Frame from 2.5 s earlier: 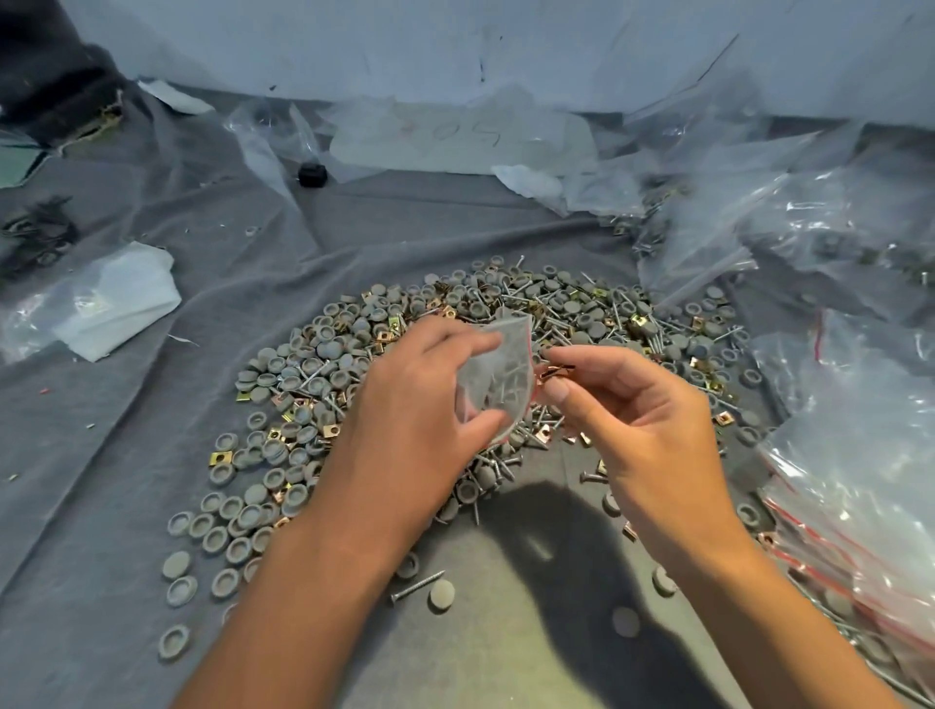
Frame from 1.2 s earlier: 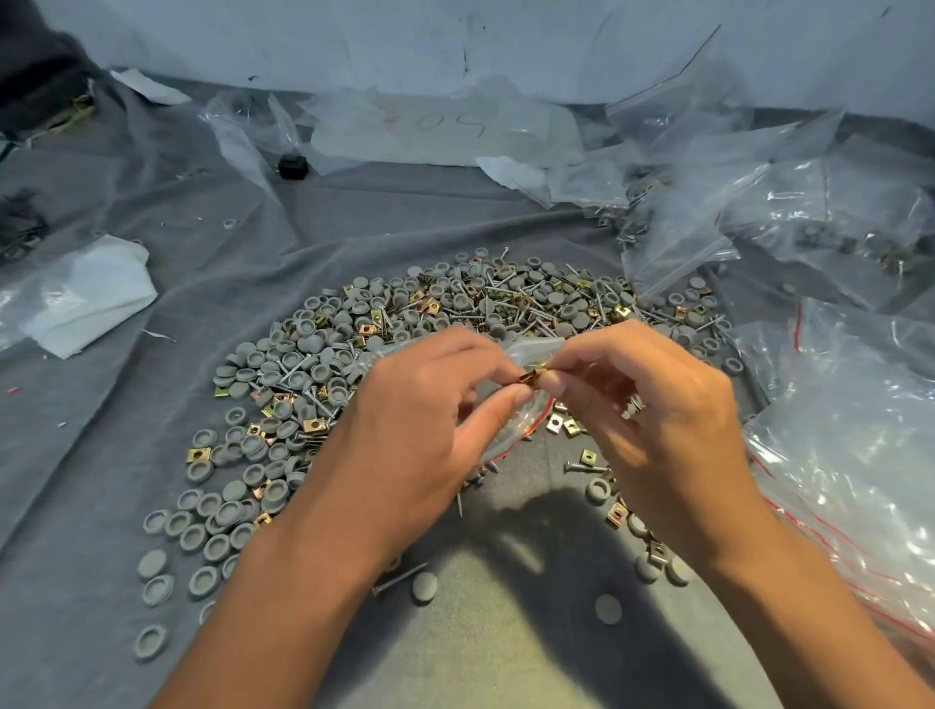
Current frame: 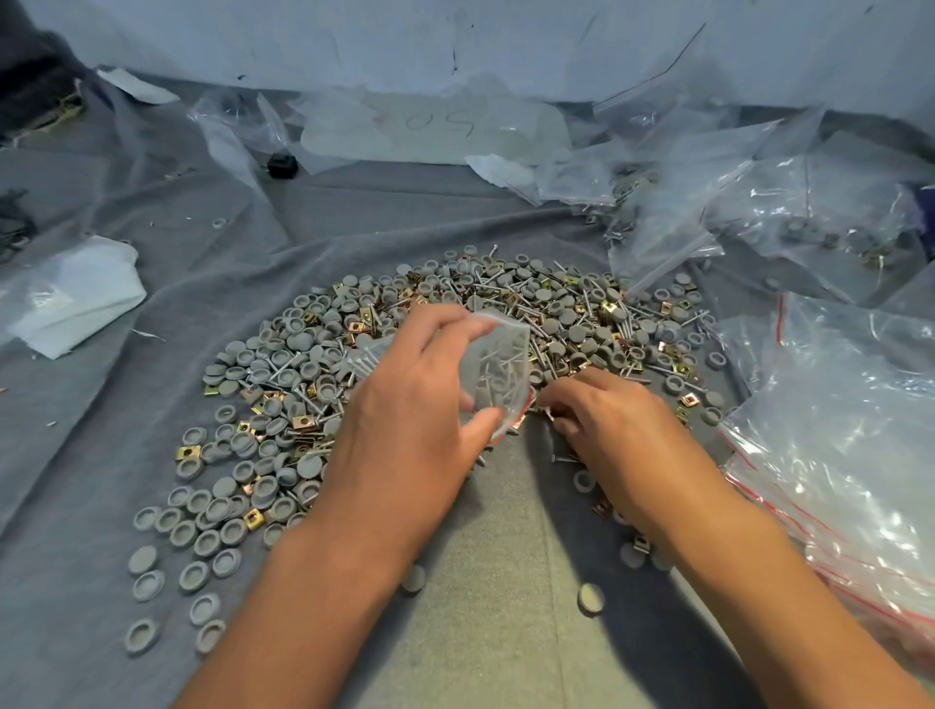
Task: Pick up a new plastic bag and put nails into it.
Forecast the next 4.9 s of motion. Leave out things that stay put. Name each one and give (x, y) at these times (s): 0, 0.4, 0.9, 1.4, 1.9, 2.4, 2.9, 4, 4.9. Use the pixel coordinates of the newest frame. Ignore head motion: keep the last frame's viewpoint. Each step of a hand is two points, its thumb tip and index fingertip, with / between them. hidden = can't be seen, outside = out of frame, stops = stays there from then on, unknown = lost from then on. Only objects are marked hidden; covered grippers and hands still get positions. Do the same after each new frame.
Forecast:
clear zip bag with red strip: (494, 373) (524, 358) (426, 332) (504, 381) (476, 368) (473, 367) (473, 367) (498, 378) (542, 420)
left hand: (503, 429)/(490, 326) (562, 412)/(540, 285) (445, 346)/(415, 265) (526, 431)/(497, 331) (493, 391)/(468, 309) (487, 386)/(463, 308) (486, 386)/(462, 308) (507, 419)/(490, 338) (486, 329)/(465, 289)
right hand: (558, 413)/(532, 395) (554, 422)/(531, 396) (549, 421)/(537, 401) (520, 370)/(531, 347) (526, 415)/(529, 382) (518, 419)/(511, 408) (576, 365)/(575, 373) (531, 357)/(507, 325) (597, 317)/(604, 286)

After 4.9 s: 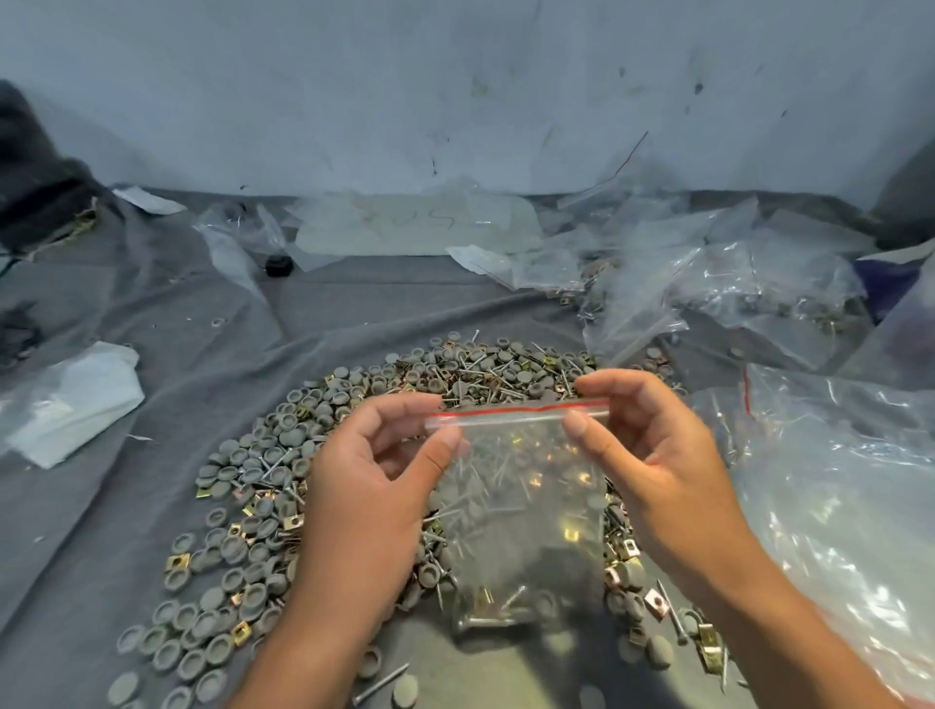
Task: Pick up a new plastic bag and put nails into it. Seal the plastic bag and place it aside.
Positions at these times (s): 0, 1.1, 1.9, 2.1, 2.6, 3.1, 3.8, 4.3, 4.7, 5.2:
clear zip bag with red strip: (523, 515) (519, 530) (535, 536) (576, 382) (636, 293) stops
clear zip bag: hidden hidden hidden hidden (804, 479) (738, 444) (526, 490) (448, 424) (481, 449) (479, 460)
left hand: (463, 435)/(443, 396) (523, 455)/(463, 395) (462, 436)/(461, 392) (396, 405)/(415, 382) (438, 427)/(458, 404) (536, 479)/(531, 452) (507, 477)/(487, 473) (445, 443)/(454, 404) (504, 516)/(489, 437) (506, 530)/(502, 449)
right hand: (564, 417)/(569, 386) (522, 449)/(548, 376) (567, 452)/(570, 389) (620, 261)/(644, 252) (763, 510)/(788, 450) (750, 392)/(722, 396) (586, 422)/(586, 403) (555, 577)/(555, 538) (506, 577)/(484, 556) (507, 500)/(516, 456)

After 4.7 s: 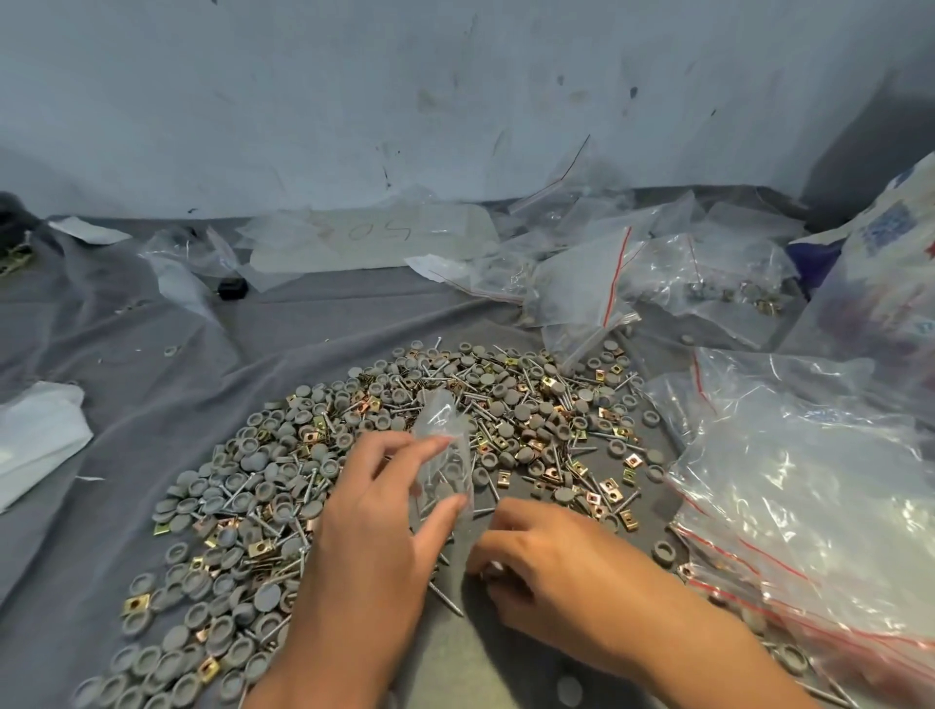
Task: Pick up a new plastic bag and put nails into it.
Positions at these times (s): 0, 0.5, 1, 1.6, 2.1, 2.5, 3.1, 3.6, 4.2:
right hand: (478, 577)/(456, 559) (470, 500)/(474, 456) (493, 477)/(477, 448) (470, 449)/(473, 427) (514, 461)/(505, 426) (504, 475)/(496, 458) (484, 440)/(479, 420) (472, 488)/(476, 460) (481, 506)/(488, 488)

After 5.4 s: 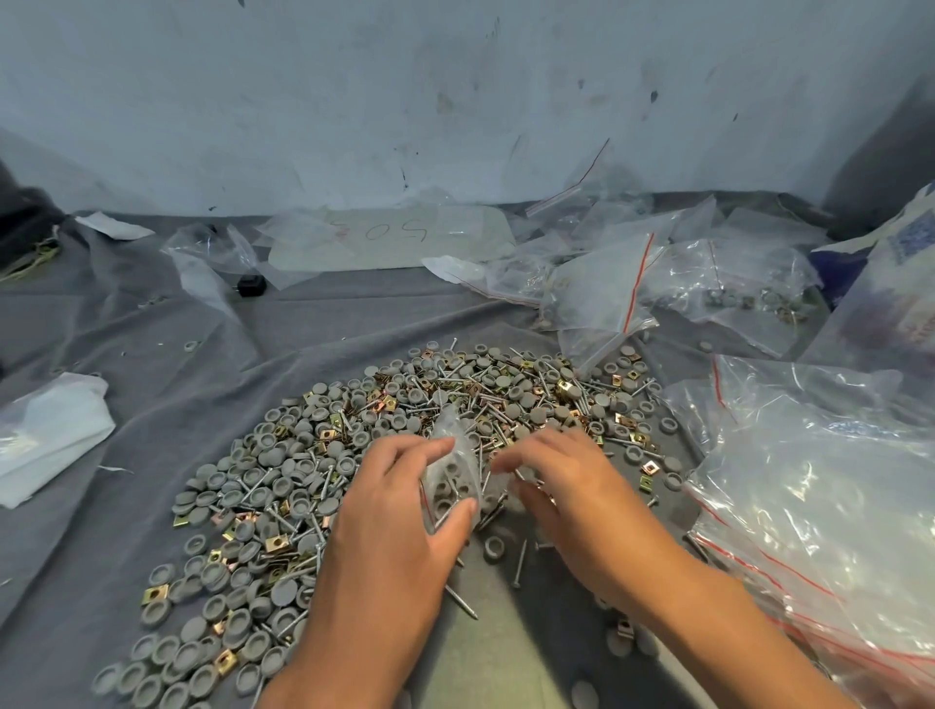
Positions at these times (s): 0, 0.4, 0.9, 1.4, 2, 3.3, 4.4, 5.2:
clear zip bag: (451, 468) (448, 467) (448, 465) (447, 464) (446, 463) (469, 493) (431, 458) (436, 460)
left hand: (484, 506)/(461, 432) (483, 507)/(458, 429) (483, 508)/(458, 428) (478, 505)/(453, 426) (478, 504)/(452, 425) (504, 522)/(486, 445) (483, 520)/(477, 446) (484, 518)/(478, 446)
right hand: (502, 480)/(486, 467) (499, 516)/(493, 503) (512, 507)/(509, 504) (503, 522)/(508, 519) (508, 521)/(500, 513) (524, 471)/(488, 435) (550, 452)/(545, 440) (560, 413)/(530, 417)

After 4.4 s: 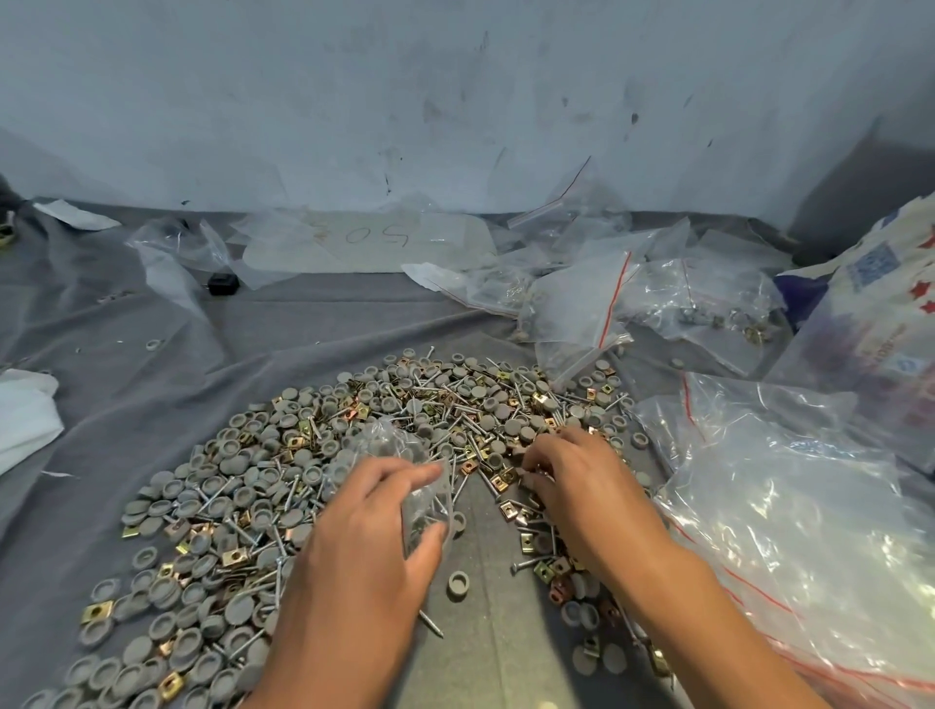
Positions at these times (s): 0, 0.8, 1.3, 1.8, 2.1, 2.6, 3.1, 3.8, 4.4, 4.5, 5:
brass square clip nut: hidden (535, 440) (518, 453) (499, 466) (474, 483) (468, 499) (468, 493) (463, 494) (469, 488) (459, 499) hidden
left hand: (452, 536)/(449, 459) (453, 533)/(450, 459) (455, 536)/(448, 463) (455, 537)/(446, 461) (456, 534)/(450, 461) (478, 516)/(470, 492) (467, 534)/(461, 505) (457, 501)/(462, 493) (432, 514)/(449, 482) (441, 526)/(455, 478) (433, 521)/(448, 456)
right hand: (523, 465)/(518, 452) (534, 427)/(504, 430) (511, 448)/(488, 424) (500, 477)/(473, 451) (475, 485)/(454, 472) (464, 513)/(462, 492) (466, 503)/(465, 485) (461, 510)/(465, 499) (468, 501)/(479, 492) (459, 506)/(468, 492) (512, 464)/(502, 449)

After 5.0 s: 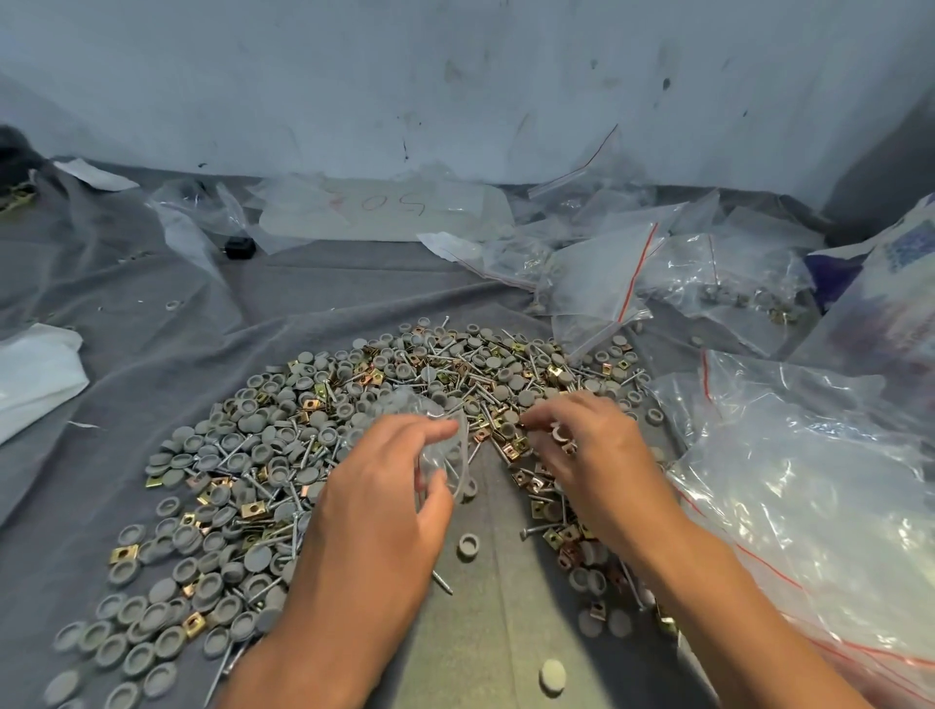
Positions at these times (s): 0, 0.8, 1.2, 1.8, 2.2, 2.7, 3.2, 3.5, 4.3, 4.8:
clear zip bag: (431, 439) (431, 437) (427, 428) (418, 419) (427, 424) (424, 418) (437, 419) (451, 458) (464, 497) (472, 508)
brass square clip nut: hidden (509, 425) (483, 443) (479, 454) (478, 456) (477, 451) (485, 433) (485, 433) (483, 454) (492, 437)
left hand: (446, 482)/(463, 420) (460, 491)/(466, 423) (463, 485)/(472, 423) (484, 466)/(485, 443) (473, 457)/(471, 471) (491, 479)/(478, 447) (497, 447)/(483, 440) (476, 436)/(474, 419) (473, 448)/(478, 473) (484, 441)/(495, 460)
right hand: (526, 432)/(516, 418) (516, 422)/(503, 401) (481, 458)/(463, 422) (483, 461)/(482, 448) (478, 465)/(482, 471) (485, 454)/(480, 462) (499, 429)/(485, 438) (487, 443)/(493, 450) (479, 468)/(481, 454) (492, 446)/(484, 428)

